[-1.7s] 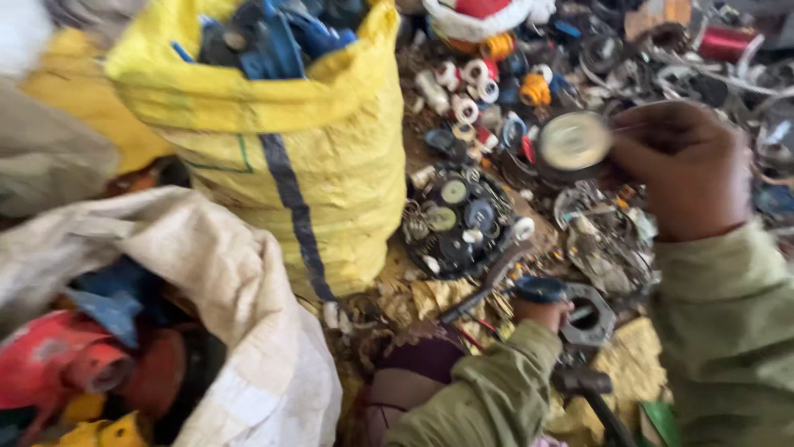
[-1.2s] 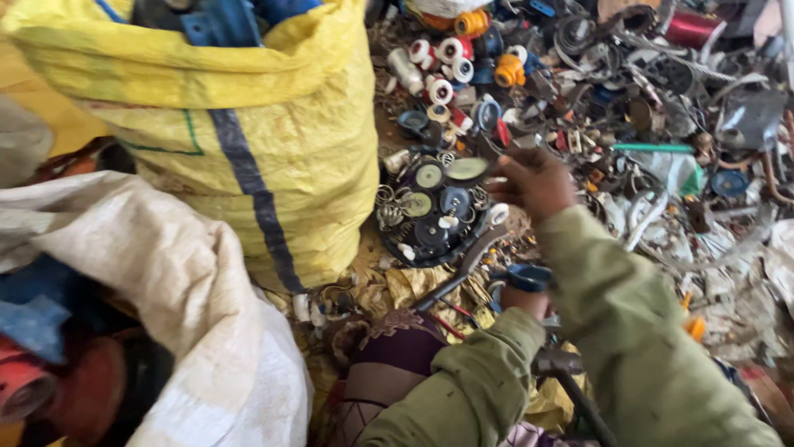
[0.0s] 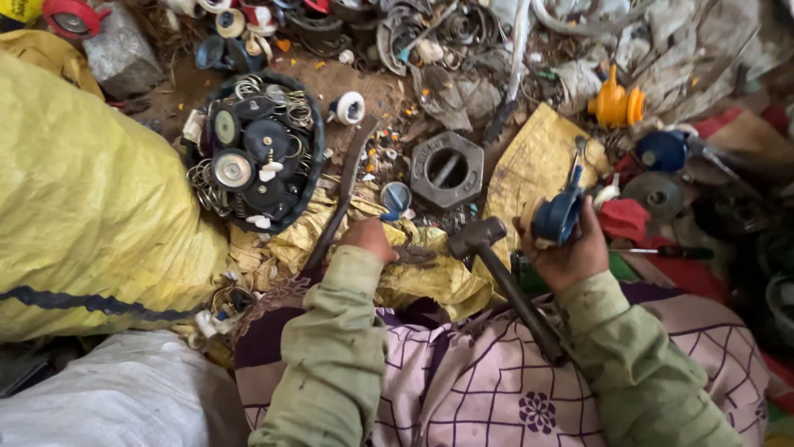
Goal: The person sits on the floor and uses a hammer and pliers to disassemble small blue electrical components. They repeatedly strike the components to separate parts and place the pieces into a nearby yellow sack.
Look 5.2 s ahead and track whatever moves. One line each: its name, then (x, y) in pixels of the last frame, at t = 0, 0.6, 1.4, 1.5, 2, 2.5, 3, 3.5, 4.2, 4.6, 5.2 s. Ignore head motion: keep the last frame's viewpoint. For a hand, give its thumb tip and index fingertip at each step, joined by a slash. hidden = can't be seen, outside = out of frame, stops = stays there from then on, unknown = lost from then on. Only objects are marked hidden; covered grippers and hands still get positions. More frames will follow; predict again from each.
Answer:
blue regulator body with cream ring: (558, 215) (555, 220) (561, 219) (562, 217) (569, 217) (529, 222) (532, 207) (530, 210) (542, 203) (532, 213) (541, 195)
red-handled pliers: (407, 257) (399, 259) (508, 268) (510, 270) (511, 271) (478, 263) (483, 254) (476, 244) (486, 241) (489, 256) (487, 235)
left hand: (391, 244)/(378, 234) (379, 250)/(369, 245) (492, 291)/(527, 288) (491, 297)/(530, 290) (497, 278)/(502, 298) (472, 304)/(455, 301) (477, 291)/(475, 283) (475, 274)/(453, 246) (480, 294)/(467, 261) (469, 289)/(453, 263) (485, 275)/(474, 243)
right hand: (589, 202)/(550, 202) (593, 208)/(552, 196) (611, 203)/(572, 188) (615, 201)/(574, 185) (616, 201)/(573, 183) (569, 193)/(532, 182) (548, 203)/(541, 181) (566, 196)/(540, 185) (599, 191)/(554, 178) (578, 193)/(528, 189) (597, 194)/(555, 175)

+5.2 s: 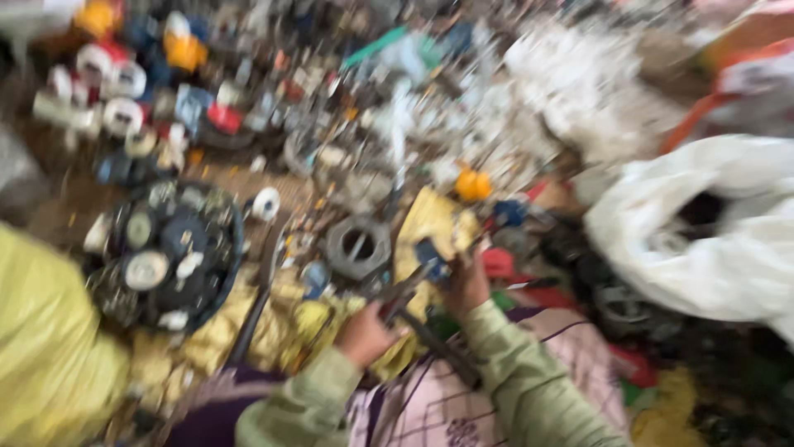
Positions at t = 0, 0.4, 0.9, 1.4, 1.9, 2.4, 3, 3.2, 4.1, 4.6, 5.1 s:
blue regulator body with cream ring: (437, 257) (320, 257) (309, 282) (315, 285) (319, 284) (321, 284) (339, 281) (347, 283) (382, 281) (357, 222) (376, 231)
red-handled pliers: (401, 296) (328, 288) (316, 308) (322, 311) (322, 308) (327, 311) (341, 311) (346, 312) (385, 311) (354, 258) (364, 253)
dark metal hammer: (429, 338) (429, 338) (419, 336) (420, 340) (417, 336) (415, 332) (415, 332) (416, 334) (409, 326) (405, 320) (407, 316)
left hand: (406, 332)/(391, 306) (363, 300)/(349, 309) (358, 308)/(354, 313) (362, 314)/(357, 317) (364, 313)/(360, 315) (367, 314)/(360, 319) (376, 321)/(364, 330) (378, 327)/(370, 336) (410, 336)/(390, 341) (377, 295)/(356, 292) (368, 286)/(355, 280)
right hand: (475, 249)/(443, 241) (460, 260)/(440, 261) (405, 339)/(417, 323) (400, 351)/(414, 332) (402, 345)/(414, 331) (399, 346)/(410, 331) (393, 351)/(405, 335) (393, 350)/(405, 334) (407, 336)/(410, 320) (416, 338)/(420, 314) (425, 336)/(429, 328)

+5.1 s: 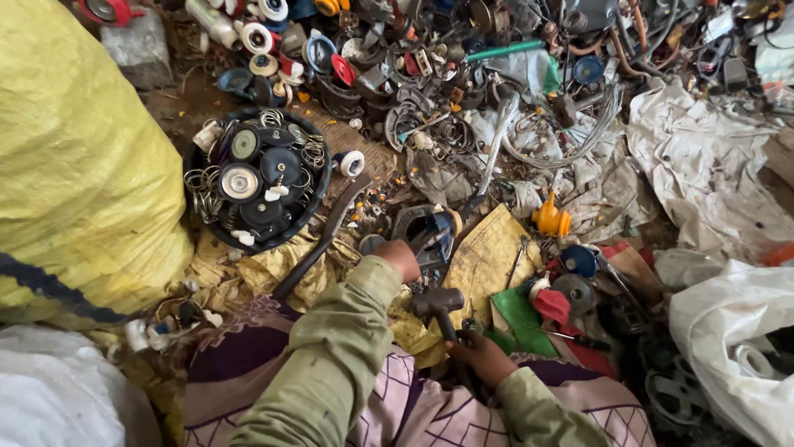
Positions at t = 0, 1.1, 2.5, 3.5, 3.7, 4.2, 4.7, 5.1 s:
blue regulator body with cream ring: (440, 227) (436, 223) (434, 227) (429, 223) (430, 226) (431, 227) (454, 213) (441, 227)
dark metal hammer: (444, 319) (657, 279) (495, 320) (503, 270) (570, 239) (494, 223) (546, 262) (712, 338)
left hand: (414, 275)/(402, 265) (421, 260)/(415, 260) (419, 267)/(412, 261) (407, 269)/(399, 260) (410, 269)/(402, 260) (405, 271)/(398, 262) (413, 269)/(407, 259) (421, 275)/(406, 271)
right hand: (450, 345)/(454, 339) (664, 263)/(676, 253) (481, 318)/(481, 323) (496, 281)/(494, 304) (572, 284)/(551, 300) (495, 262)/(493, 282) (540, 294)/(526, 312) (729, 366)/(673, 320)

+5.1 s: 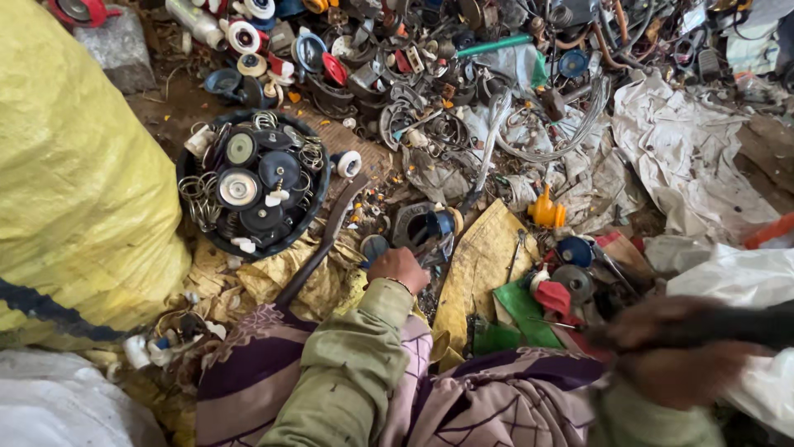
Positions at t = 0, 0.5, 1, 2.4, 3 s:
red-handled pliers: (426, 248) (424, 247) (422, 247) (409, 263) hidden
dark metal hammer: (732, 325) (497, 228) (754, 265) (504, 344) (504, 344)
left hand: (423, 273)/(407, 270) (409, 268)/(402, 264) (410, 270)/(403, 267) (408, 244)/(376, 211) (392, 312)/(447, 239)
right hand: (738, 350)/(681, 308) (492, 257)/(485, 282) (733, 283)/(681, 269) (523, 288)/(521, 260) (670, 353)/(574, 269)

